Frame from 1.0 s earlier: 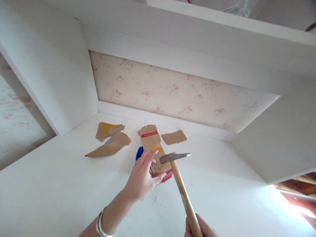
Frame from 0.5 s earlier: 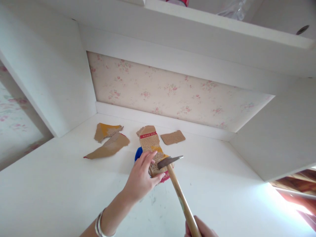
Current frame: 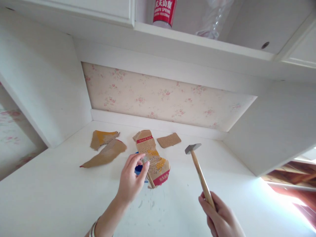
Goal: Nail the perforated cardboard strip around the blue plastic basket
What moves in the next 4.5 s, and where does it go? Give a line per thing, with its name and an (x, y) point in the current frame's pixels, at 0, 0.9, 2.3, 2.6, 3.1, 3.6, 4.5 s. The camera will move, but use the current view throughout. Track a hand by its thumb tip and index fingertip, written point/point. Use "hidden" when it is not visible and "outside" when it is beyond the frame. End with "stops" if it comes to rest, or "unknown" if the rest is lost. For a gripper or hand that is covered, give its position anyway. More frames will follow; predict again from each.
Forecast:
hammer with wooden handle: (203, 182) (209, 186) (218, 202) stops
perforated cardboard strip with red bands: (151, 157) (151, 157) (156, 160) (153, 138) (156, 141) (150, 145) (156, 146)
blue plastic basket: (140, 169) (140, 169) (140, 169) (159, 188) (154, 192) stops
left hand: (146, 163)/(144, 156) (143, 151)/(144, 151) (145, 162)/(143, 164) (148, 146)/(146, 146) (151, 144)/(148, 147) (154, 150)/(153, 149) (159, 156)/(156, 150)
right hand: (198, 194)/(203, 208) (212, 198)/(215, 205) (188, 183)/(183, 184) (177, 178)/(171, 174) (178, 162)/(178, 157) (169, 156)/(168, 154) (164, 160)/(161, 161)

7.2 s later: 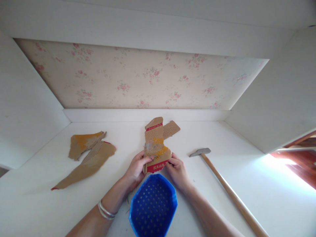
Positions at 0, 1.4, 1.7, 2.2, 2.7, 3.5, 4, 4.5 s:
perforated cardboard strip with red bands: (156, 145) (157, 147) (157, 147) (153, 143) (157, 140) (157, 141) (140, 137) (141, 136)
left hand: (155, 158)/(155, 152) (155, 159)/(156, 154) (155, 158)/(156, 153) (152, 155)/(151, 149) (155, 157)/(154, 154) (154, 158)/(154, 156) (145, 149)/(142, 145) (146, 148)/(143, 144)
right hand: (163, 160)/(157, 160) (159, 165)/(154, 164) (159, 165)/(155, 162) (164, 160)/(161, 156) (159, 165)/(154, 159) (161, 167)/(156, 166) (169, 157)/(163, 156) (170, 164)/(158, 158)

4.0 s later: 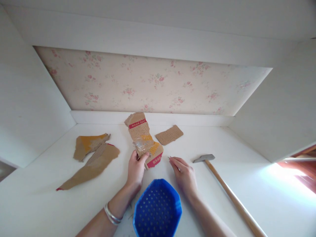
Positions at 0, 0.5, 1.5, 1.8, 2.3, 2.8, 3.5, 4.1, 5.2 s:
perforated cardboard strip with red bands: (144, 140) (145, 140) (161, 144) (150, 141) (143, 141) (144, 141) (138, 144) (138, 142) (143, 138)
bunch of metal nails: (171, 160) (168, 159) (169, 161) (169, 162) (167, 161) (167, 165) (166, 163) (162, 167) (169, 166)
left hand: (149, 152)/(146, 149) (150, 152)/(146, 148) (162, 163)/(160, 157) (154, 155)/(151, 150) (147, 151)/(144, 148) (148, 151)/(145, 148) (144, 152)/(141, 151) (143, 151)/(140, 149) (145, 149)/(146, 144)
right hand: (173, 162)/(167, 160) (173, 169)/(162, 162) (164, 170)/(161, 170) (176, 161)/(174, 161) (170, 163)/(166, 163) (167, 165)/(165, 162) (165, 167)/(164, 160) (159, 170)/(160, 161) (168, 166)/(162, 163)

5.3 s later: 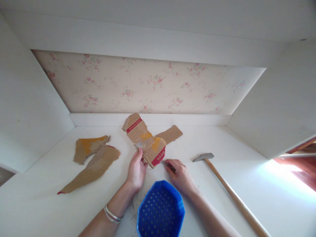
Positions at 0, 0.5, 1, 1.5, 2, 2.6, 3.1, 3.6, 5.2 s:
perforated cardboard strip with red bands: (144, 140) (148, 140) (158, 146) (159, 146) (149, 140) (156, 140) (144, 138) (132, 139) (166, 154)
left hand: (142, 148)/(147, 144) (153, 154)/(153, 152) (161, 161)/(162, 160) (163, 161)/(163, 159) (159, 157)/(158, 156) (165, 162)/(164, 161) (153, 155)/(151, 157) (145, 150)/(143, 147) (164, 161)/(168, 158)
right hand: (168, 166)/(163, 164) (168, 164)/(166, 159) (167, 168)/(164, 164) (169, 168)/(165, 170) (170, 164)/(170, 161) (167, 168)/(166, 171) (174, 165)/(171, 169) (168, 168)/(166, 171) unknown

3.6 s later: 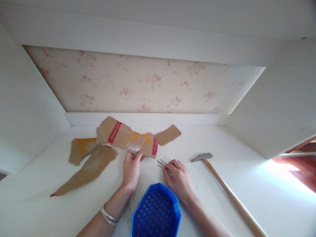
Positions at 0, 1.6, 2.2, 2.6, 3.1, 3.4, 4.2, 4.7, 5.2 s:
perforated cardboard strip with red bands: (129, 139) (163, 155) (163, 156) stops
left hand: (142, 150)/(141, 148) (162, 161)/(166, 158) (158, 158)/(164, 157) (160, 159)/(165, 160) (161, 160)/(165, 160) (160, 159)/(165, 161) (164, 162)/(167, 162) (161, 161)/(165, 160) (161, 161)/(165, 160)

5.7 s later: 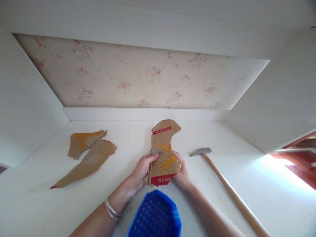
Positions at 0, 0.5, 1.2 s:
perforated cardboard strip with red bands: (162, 151) (163, 152) (149, 141)
left hand: (160, 154)/(164, 153) (161, 156)/(164, 156) (148, 146)/(149, 144)
right hand: (166, 163)/(164, 155) (166, 166)/(163, 164) (176, 153)/(175, 153)

